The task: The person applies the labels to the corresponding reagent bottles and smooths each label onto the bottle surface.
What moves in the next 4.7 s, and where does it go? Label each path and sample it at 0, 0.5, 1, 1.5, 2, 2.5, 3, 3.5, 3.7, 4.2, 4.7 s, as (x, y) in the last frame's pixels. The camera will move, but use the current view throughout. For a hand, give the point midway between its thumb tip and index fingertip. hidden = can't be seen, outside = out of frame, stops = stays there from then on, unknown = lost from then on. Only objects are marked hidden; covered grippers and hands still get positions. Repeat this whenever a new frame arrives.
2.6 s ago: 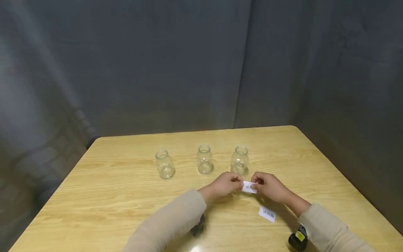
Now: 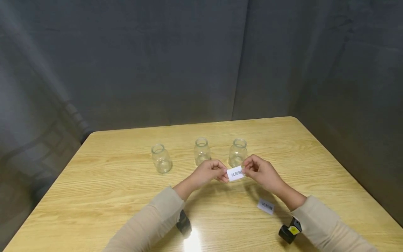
left hand: (230, 174) (233, 176) (235, 177) (235, 179) (235, 180) (233, 180) (227, 174) (224, 174) (222, 176) (222, 176) (225, 182)
right hand: (246, 171) (238, 177) (237, 178) (236, 180) (235, 181) (236, 178) (237, 179) (237, 179) (237, 179) (240, 174) (244, 171)

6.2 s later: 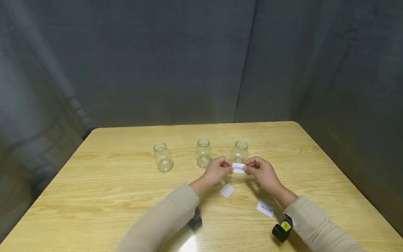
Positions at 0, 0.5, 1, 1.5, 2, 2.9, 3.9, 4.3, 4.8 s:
left hand: (236, 169) (238, 168) (238, 166) (238, 165) (238, 164) (237, 159) (238, 160) (236, 162) (236, 167)
right hand: (248, 167) (250, 166) (249, 164) (249, 163) (248, 163) (248, 157) (249, 159) (250, 160) (257, 163)

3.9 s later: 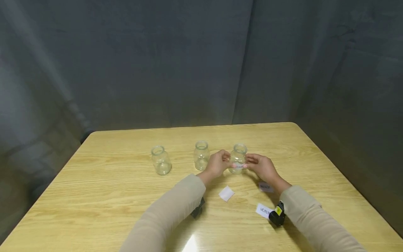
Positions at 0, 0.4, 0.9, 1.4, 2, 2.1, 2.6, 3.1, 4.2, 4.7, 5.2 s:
white label with handwriting: (266, 188) (266, 188) (266, 188) (266, 188) (266, 188) (266, 188) (264, 188) (263, 188) (256, 182) (250, 178) (245, 171)
left hand: (236, 162) (235, 164) (234, 169) (240, 177) (251, 182) (252, 183) (257, 186) (259, 186) (256, 179) (249, 173) (243, 169)
right hand: (247, 161) (249, 162) (255, 165) (263, 172) (268, 180) (268, 182) (271, 189) (270, 190) (264, 179) (256, 175) (252, 175)

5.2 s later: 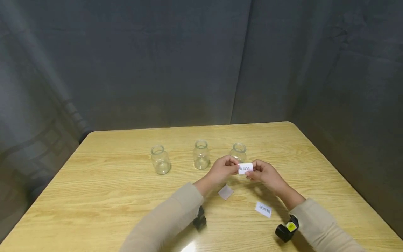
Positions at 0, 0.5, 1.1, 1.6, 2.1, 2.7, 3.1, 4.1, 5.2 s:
white label with handwriting: (246, 169) (241, 166) (235, 170) (233, 167) (233, 171) (231, 174) (231, 175) (226, 174) (226, 177)
left hand: (243, 168) (238, 171) (234, 166) (230, 170) (229, 171) (227, 173) (227, 175) (223, 174) (224, 177)
right hand: (251, 174) (246, 166) (239, 172) (238, 167) (234, 169) (232, 173) (232, 174) (236, 173) (230, 177)

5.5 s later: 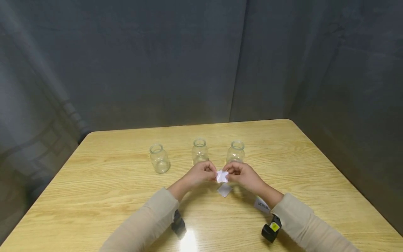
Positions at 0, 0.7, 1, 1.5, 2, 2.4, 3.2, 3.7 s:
white label with handwriting: (224, 176) (223, 180) (221, 182) (222, 180) (218, 177) (211, 173) (206, 169) (203, 166)
blank white label backing paper: (220, 177) (214, 180) (211, 181) (205, 190) (207, 201) stops
left hand: (219, 176) (214, 179) (209, 180) (204, 187) (206, 178) (207, 174) (203, 169) (200, 166)
right hand: (227, 176) (226, 181) (226, 180) (225, 178) (220, 174) (213, 171) (212, 169) (210, 166)

